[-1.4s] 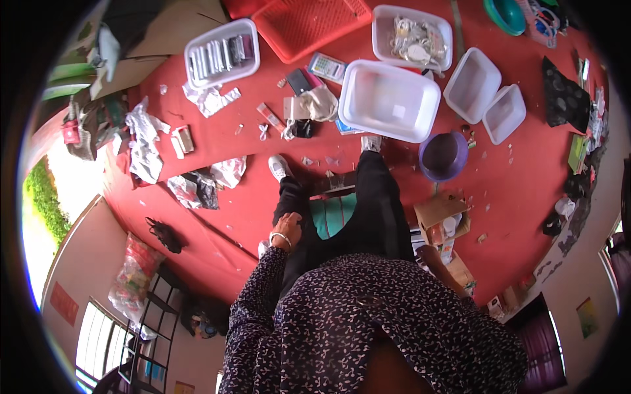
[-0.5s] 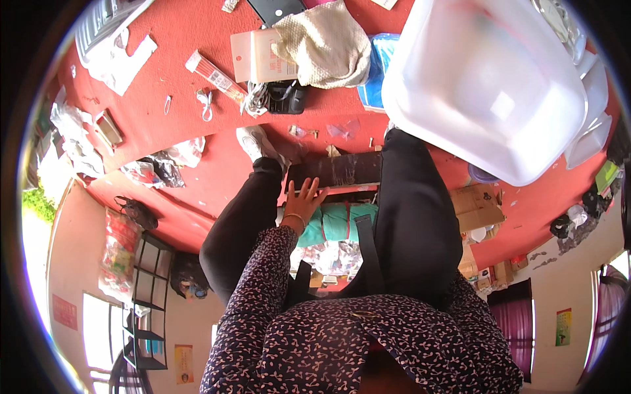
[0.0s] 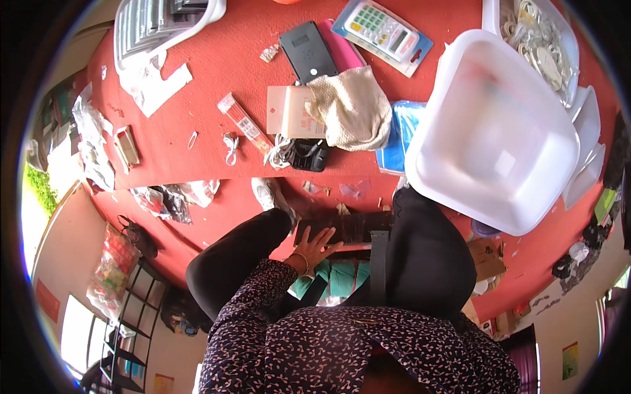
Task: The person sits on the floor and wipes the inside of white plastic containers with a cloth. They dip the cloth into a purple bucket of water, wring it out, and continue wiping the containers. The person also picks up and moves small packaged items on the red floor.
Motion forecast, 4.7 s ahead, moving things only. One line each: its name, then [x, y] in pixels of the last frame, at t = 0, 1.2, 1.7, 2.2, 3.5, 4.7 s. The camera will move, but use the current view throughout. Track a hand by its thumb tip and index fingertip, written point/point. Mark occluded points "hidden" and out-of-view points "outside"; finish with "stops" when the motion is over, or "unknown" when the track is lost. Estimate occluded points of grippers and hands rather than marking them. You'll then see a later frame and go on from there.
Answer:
white plastic tray: [163, 25] [163, 25] [163, 25] [163, 25] [185, 22] [190, 126]
stack of flat packaged items: [158, 18] [158, 18] [158, 18] [158, 18] [171, 31] [183, 141]
left hand: [314, 275]/[341, 242] [301, 222]/[300, 207] [279, 199]/[276, 184] [191, 169]/[192, 158] [203, 59]/[199, 57] [143, 234]/[158, 224]
right hand: [422, 272]/[424, 269] [450, 236]/[452, 232] [515, 277]/[526, 261] [319, 219]/[321, 215] [331, 243]/[329, 236] [314, 232]/[313, 228]

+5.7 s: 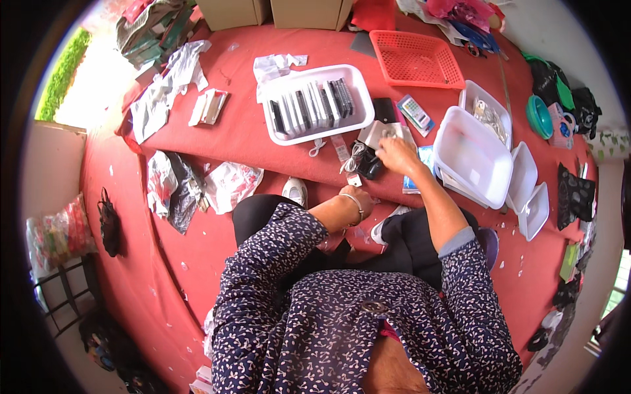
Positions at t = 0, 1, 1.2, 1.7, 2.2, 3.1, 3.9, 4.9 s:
beige wiping cloth: [392, 136] [392, 136] [392, 136] [392, 136] [392, 136] [392, 122] [352, 156] [357, 191]
left hand: [360, 210]/[359, 210] [364, 210]/[360, 206] [361, 210]/[360, 205] [355, 222]/[356, 220] [349, 221]/[347, 219] [359, 131]/[356, 127] [327, 134]/[350, 141] [303, 118]/[285, 111]
right hand: [379, 151]/[383, 151] [352, 115]/[346, 101] [356, 113]/[352, 103] [406, 94]/[409, 107] [419, 122]/[415, 121] [395, 120]/[395, 115] [352, 142]/[344, 151] [351, 178]/[349, 175]

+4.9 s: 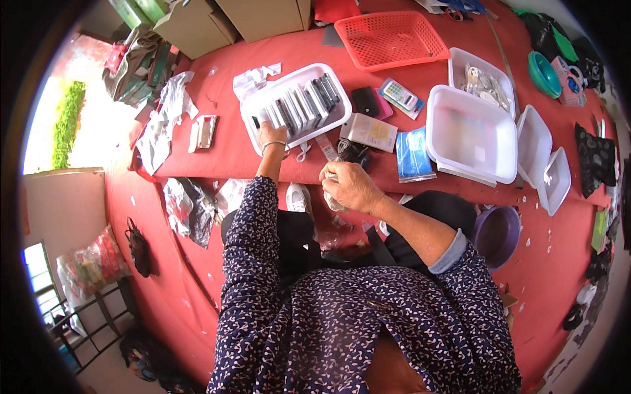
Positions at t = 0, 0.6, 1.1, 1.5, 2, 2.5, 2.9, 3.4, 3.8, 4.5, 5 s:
white plastic tray: [296, 109] [296, 109] [299, 108] [299, 108] [296, 100] [281, 83] [286, 79] [334, 98] [319, 87] [254, 122] [260, 136]
beige wiping cloth: [333, 195] [330, 199] [331, 198] [330, 197] [330, 199] [329, 199] [326, 190] [342, 159] [350, 156] [359, 159] [369, 173]
stack of flat packaged items: [298, 107] [304, 105] [304, 106] [304, 104] [300, 98] [286, 84] [294, 84] [361, 106] [352, 105] [347, 107] [347, 107]
left hand: [285, 127]/[269, 124] [294, 127]/[281, 107] [256, 134]/[259, 140] [251, 119]/[257, 132] [250, 100]/[255, 111] [255, 83]/[251, 100] [269, 88]/[267, 105] [334, 145]/[327, 148] [314, 136]/[309, 138] [258, 154]/[262, 158] [270, 191]/[264, 188]
right hand: [325, 183]/[326, 179] [322, 181]/[324, 180] [324, 181]/[326, 180] [322, 180]/[325, 179] [323, 182]/[328, 180] [322, 179]/[327, 177] [323, 169]/[326, 170] [336, 129]/[334, 131] [349, 131]/[351, 138] [361, 136]/[361, 141] [361, 151]/[362, 154]

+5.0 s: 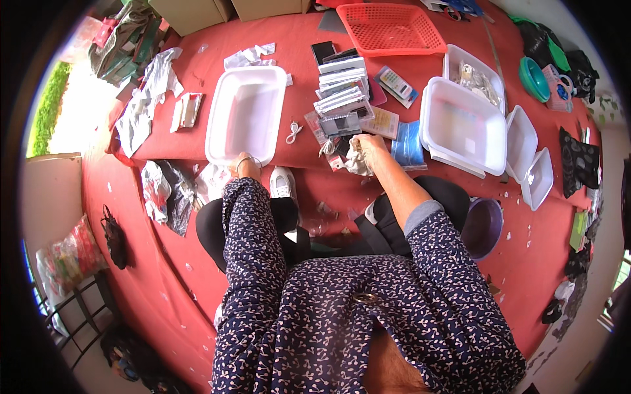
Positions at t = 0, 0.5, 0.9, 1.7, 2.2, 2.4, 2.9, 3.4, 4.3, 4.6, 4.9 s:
white plastic tray: [246, 116] [255, 110] [252, 109] [244, 93] [250, 63] [266, 53] [204, 71] [215, 85] [354, 78] [352, 67] [349, 92]
beige wiping cloth: [358, 159] [358, 161] [341, 162] [312, 162] [357, 123] [413, 95] [414, 97] [386, 101] [406, 4] [249, 81] [389, 69]
left hand: [254, 174]/[248, 172] [246, 158]/[242, 162] [250, 163]/[244, 165] [263, 143]/[249, 140] [241, 125]/[247, 112] [230, 116]/[230, 99] [189, 124]/[169, 95] [183, 117]/[168, 91] [303, 114]/[299, 80] [293, 111]/[291, 87] [320, 124]/[317, 99]
right hand: [352, 136]/[353, 139] [348, 142]/[350, 148] [332, 144]/[334, 150] [310, 136]/[309, 139] [377, 85]/[370, 92] [442, 75]/[435, 74] [438, 74]/[433, 77] [407, 75]/[398, 73] [407, 14]/outside [261, 81]/[252, 70] [400, 48]/[404, 47]

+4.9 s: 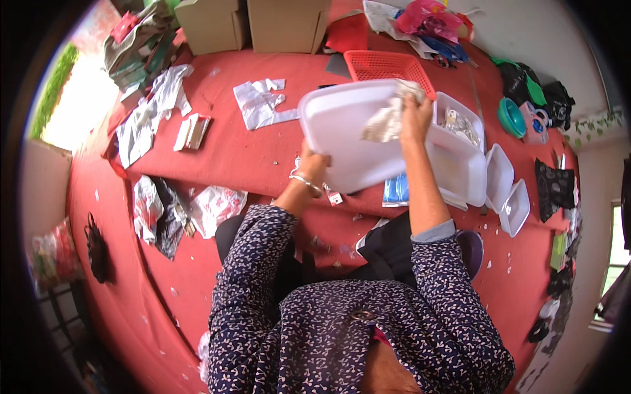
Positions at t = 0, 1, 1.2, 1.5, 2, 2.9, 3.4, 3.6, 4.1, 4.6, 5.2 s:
white plastic tray: [357, 133] [350, 107] [347, 104] [337, 92] [350, 99] [327, 84] [372, 126] [360, 112] [370, 111] [351, 101] [367, 109]
beige wiping cloth: [391, 115] [426, 80] [379, 72] [389, 106] [318, 155] [412, 82] [349, 96] [321, 148] [342, 90] [441, 94] [467, 60]
left hand: [330, 160]/[328, 137] [308, 148]/[304, 119] [302, 138]/[295, 104] [290, 125]/[279, 102] [302, 130]/[320, 128] [294, 137]/[292, 112] [317, 158]/[309, 124] [310, 150]/[301, 117] [312, 124]/[311, 112] [301, 125]/[293, 108] [304, 132]/[304, 115]
right hand: [403, 97]/[405, 96] [392, 88]/[389, 88] [388, 78]/[379, 64] [373, 115]/[370, 111] [349, 153]/[338, 142] [414, 87]/[418, 86] [347, 104]/[348, 100] [328, 144]/[324, 144] [347, 94]/[347, 84] [394, 106]/[390, 101] [478, 68]/[475, 56]

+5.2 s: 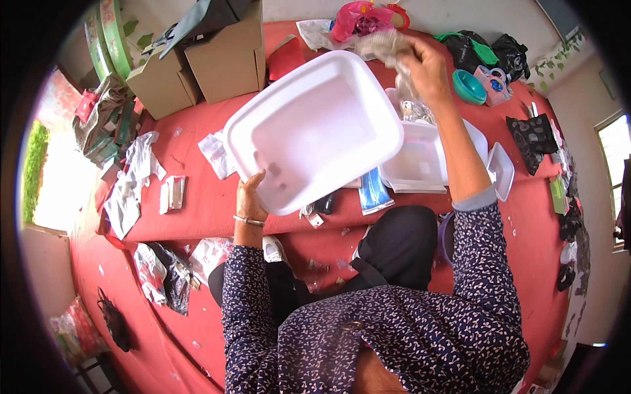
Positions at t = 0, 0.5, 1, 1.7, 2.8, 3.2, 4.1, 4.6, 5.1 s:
white plastic tray: [314, 132] [304, 135] [308, 132] [294, 137] [286, 129] [275, 124] [292, 124] [198, 145] [218, 182]
beige wiping cloth: [387, 52] [355, 78] [264, 168] [320, 117] [368, 61] [294, 84] [367, 66] [363, 94] [477, 143]
left hand: [262, 171]/[260, 155] [262, 168]/[261, 158] [252, 164]/[261, 157] [256, 164]/[264, 158] [249, 170]/[257, 163] [253, 171]/[263, 163] [253, 178]/[239, 150] [198, 195]/[196, 193] [232, 216]/[221, 215]
right hand: [400, 56]/[394, 45] [365, 76]/[358, 68] [268, 161]/[264, 154] [330, 91]/[317, 90] [379, 75]/[376, 68] [310, 95]/[307, 85] [371, 60]/[370, 62] [379, 78]/[367, 72] [503, 147]/[492, 129]

